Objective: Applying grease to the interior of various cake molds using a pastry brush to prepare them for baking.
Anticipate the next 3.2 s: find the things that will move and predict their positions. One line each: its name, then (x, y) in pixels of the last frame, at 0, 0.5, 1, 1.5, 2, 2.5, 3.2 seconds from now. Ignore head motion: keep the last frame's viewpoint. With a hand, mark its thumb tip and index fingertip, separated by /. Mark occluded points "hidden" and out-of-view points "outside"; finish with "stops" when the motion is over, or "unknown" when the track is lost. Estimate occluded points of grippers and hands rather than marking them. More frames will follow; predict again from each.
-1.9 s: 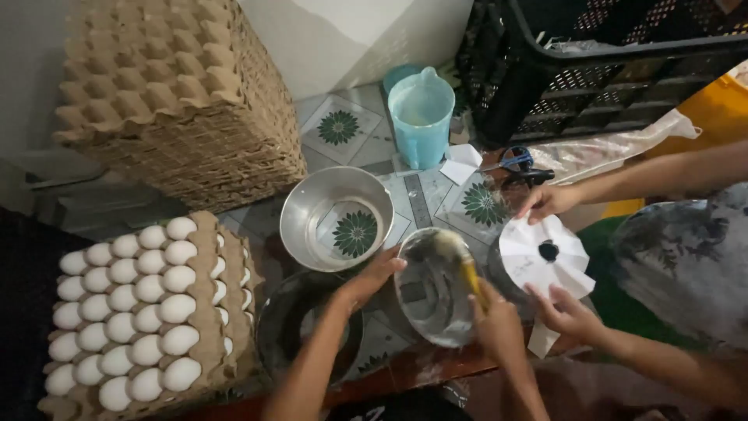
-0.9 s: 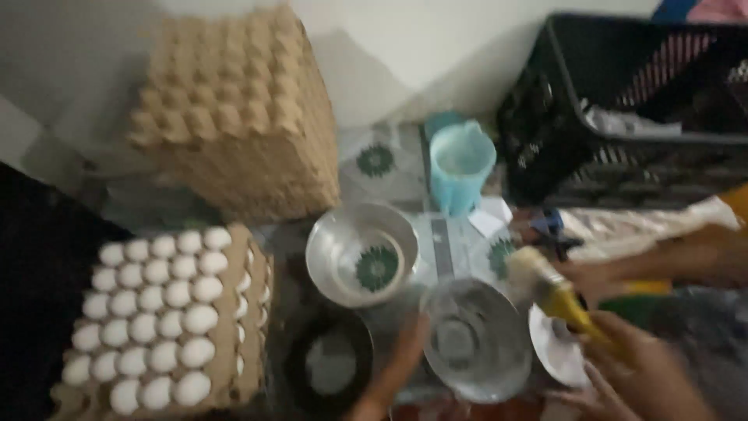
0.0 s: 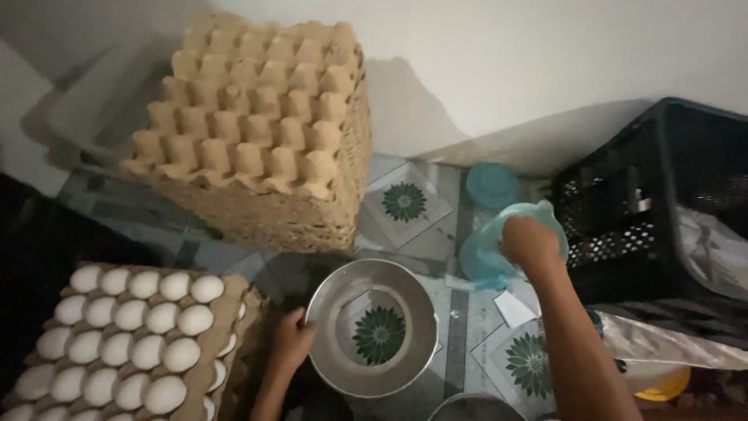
yellow-handled pastry brush: (522, 305) (549, 396) outside outside outside outside outside
large silver cake mold with latch: (372, 327) outside outside outside outside outside outside
light blue plastic pitcher: (505, 248) (496, 234) stops
left hand: (312, 326)/(307, 332) (356, 377)/(339, 393) outside outside outside outside outside
right hand: (503, 242)/(512, 243) outside outside outside outside outside outside

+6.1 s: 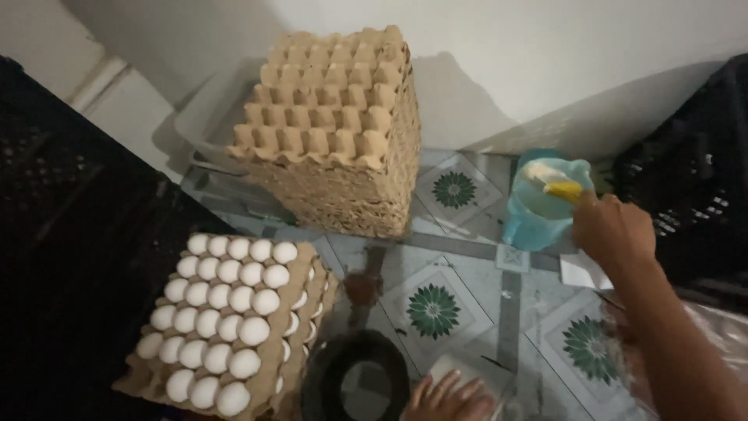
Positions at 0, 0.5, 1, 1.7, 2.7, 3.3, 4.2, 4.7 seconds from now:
yellow-handled pastry brush: (560, 188) (538, 328) outside outside outside outside outside outside
large silver cake mold with latch: (465, 388) (433, 409) (467, 412) (463, 417) (493, 409) (488, 415) (521, 400) outside
left hand: outside/(492, 393) outside outside/(500, 379) outside/(504, 395) outside outside outside outside

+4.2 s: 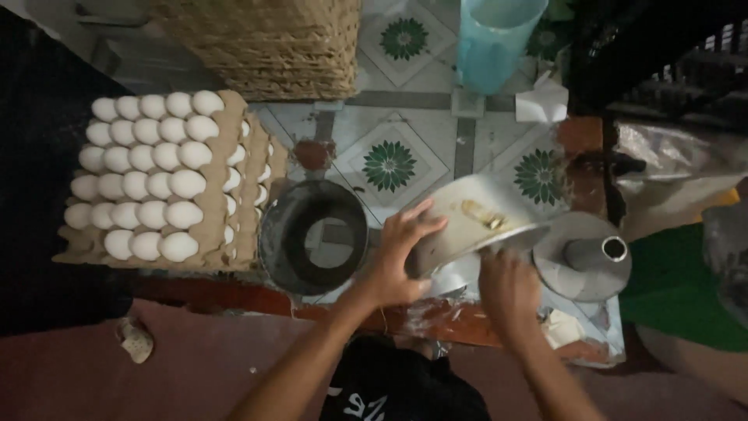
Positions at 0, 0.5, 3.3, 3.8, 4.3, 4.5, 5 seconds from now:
yellow-handled pastry brush: (492, 290) (491, 299) hidden (484, 4) (485, 82) (466, 229) (455, 295)
large silver cake mold with latch: (473, 232) (463, 260) (547, 241) stops
dark gray cake mold: (313, 239) (313, 239) (313, 239) (313, 239) (313, 239) (361, 219) (327, 223)
light blue plastic pitcher: (497, 37) (497, 37) (490, 26) (464, 27) (417, 24) stops
left hand: (426, 282)/(448, 222) (408, 299)/(424, 244) unknown
right hand: (487, 271)/(488, 274) (503, 313)/(500, 310) (484, 29)/(492, 33) (496, 3)/outside (503, 122)/(497, 132) (490, 259)/(473, 253) (461, 333)/(448, 318)

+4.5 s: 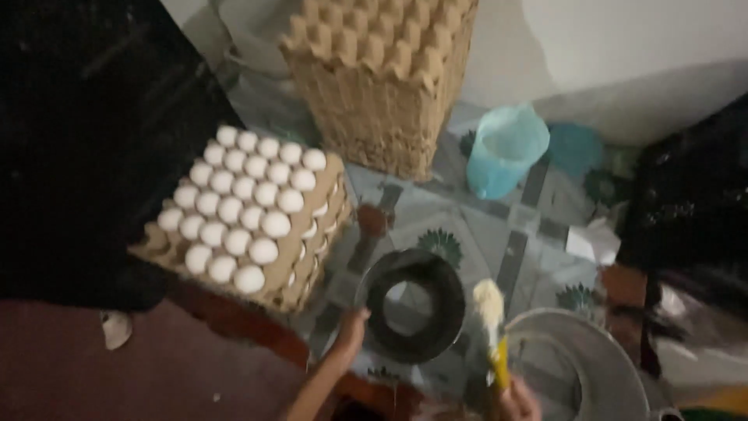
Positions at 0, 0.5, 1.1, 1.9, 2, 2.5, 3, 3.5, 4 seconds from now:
yellow-handled pastry brush: (496, 341) (489, 420) (453, 389) (411, 353) (418, 342) (412, 353) (462, 295) (555, 323) (529, 124)
dark gray cake mold: (410, 306) (417, 339) (420, 374) (438, 364) (441, 366) (447, 367) (438, 351) (441, 299) hidden
left hand: (368, 316)/(362, 315) (355, 317)/(352, 289) (419, 316)/(420, 280) (432, 306)/(432, 276) (432, 306)/(431, 277) (433, 308)/(442, 279) (439, 302)/(448, 272) (456, 275)/(459, 256) (488, 286)/(499, 268)
right hand: (514, 382)/(497, 369) outside (404, 374)/(404, 361) (424, 364)/(417, 356) (434, 354)/(434, 347) (431, 348)/(433, 341) (467, 331)/(473, 306) (566, 341)/(570, 343) (546, 126)/(548, 127)

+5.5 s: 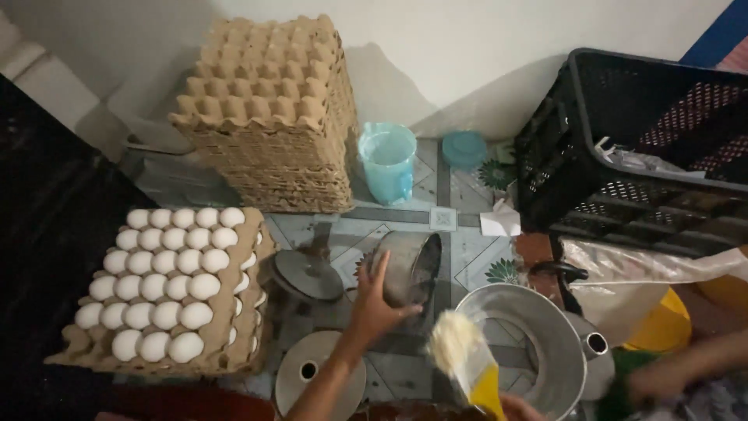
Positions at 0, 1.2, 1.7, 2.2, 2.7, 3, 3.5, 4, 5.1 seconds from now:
yellow-handled pastry brush: (480, 381) (394, 368) (399, 349) (411, 297) (416, 292) (420, 288) (408, 351) (440, 305) (420, 299)
dark gray cake mold: (406, 276) (390, 335) (398, 323) (397, 318) (400, 316) (400, 321) (407, 312) stops
left hand: (422, 304)/(388, 249) (387, 348)/(394, 300) (397, 318)/(411, 282) (404, 309)/(417, 280) (411, 297)/(420, 273) (415, 296)/(419, 269) (421, 281)/(423, 263) (426, 276)/(425, 258) (416, 306)/(414, 268)
right hand: (461, 383)/(457, 366) (400, 383)/(399, 387) (397, 355)/(407, 365) (429, 321)/(429, 334) (422, 333)/(422, 337) (427, 313)/(422, 291) (425, 356)/(417, 355) (451, 339)/(446, 319) (425, 325)/(420, 312)

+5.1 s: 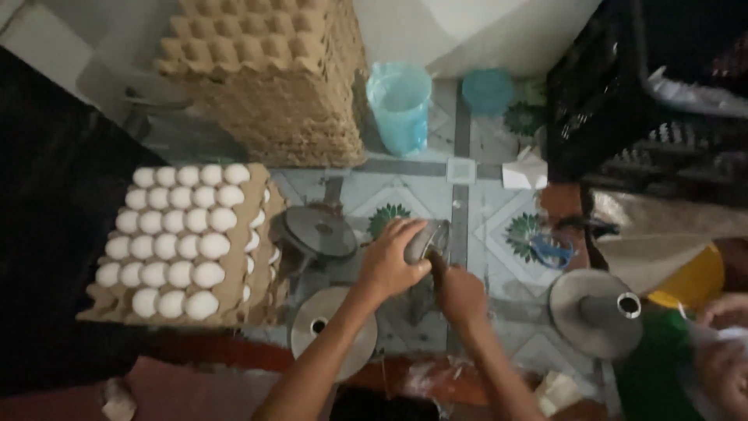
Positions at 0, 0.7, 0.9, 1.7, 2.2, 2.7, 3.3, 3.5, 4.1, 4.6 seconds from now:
yellow-handled pastry brush: (435, 257) (437, 266) (435, 269) (427, 280) (422, 286) (445, 261) (462, 278) (466, 275) (430, 327) (454, 320)
dark gray cake mold: (418, 267) (422, 249) (424, 242) (432, 250) (430, 250) (424, 258) (416, 255) (419, 270) (425, 285) (444, 286)
left hand: (429, 266)/(427, 225) (446, 235)/(449, 208) (451, 226)/(461, 208) (454, 228)/(467, 213) (451, 229)/(467, 215) (442, 237)/(460, 220) (409, 224)/(433, 203) (403, 223)/(428, 209) (415, 248)/(431, 227) (430, 240)/(443, 231)
right hand: (439, 284)/(434, 270) (451, 276)/(440, 265) (451, 265)/(450, 262) (454, 257)/(453, 268) (434, 299)/(424, 292) (450, 278)/(457, 293) (470, 296)/(468, 283) (471, 296)/(473, 279) (445, 348)/(439, 332) (461, 348)/(457, 325)

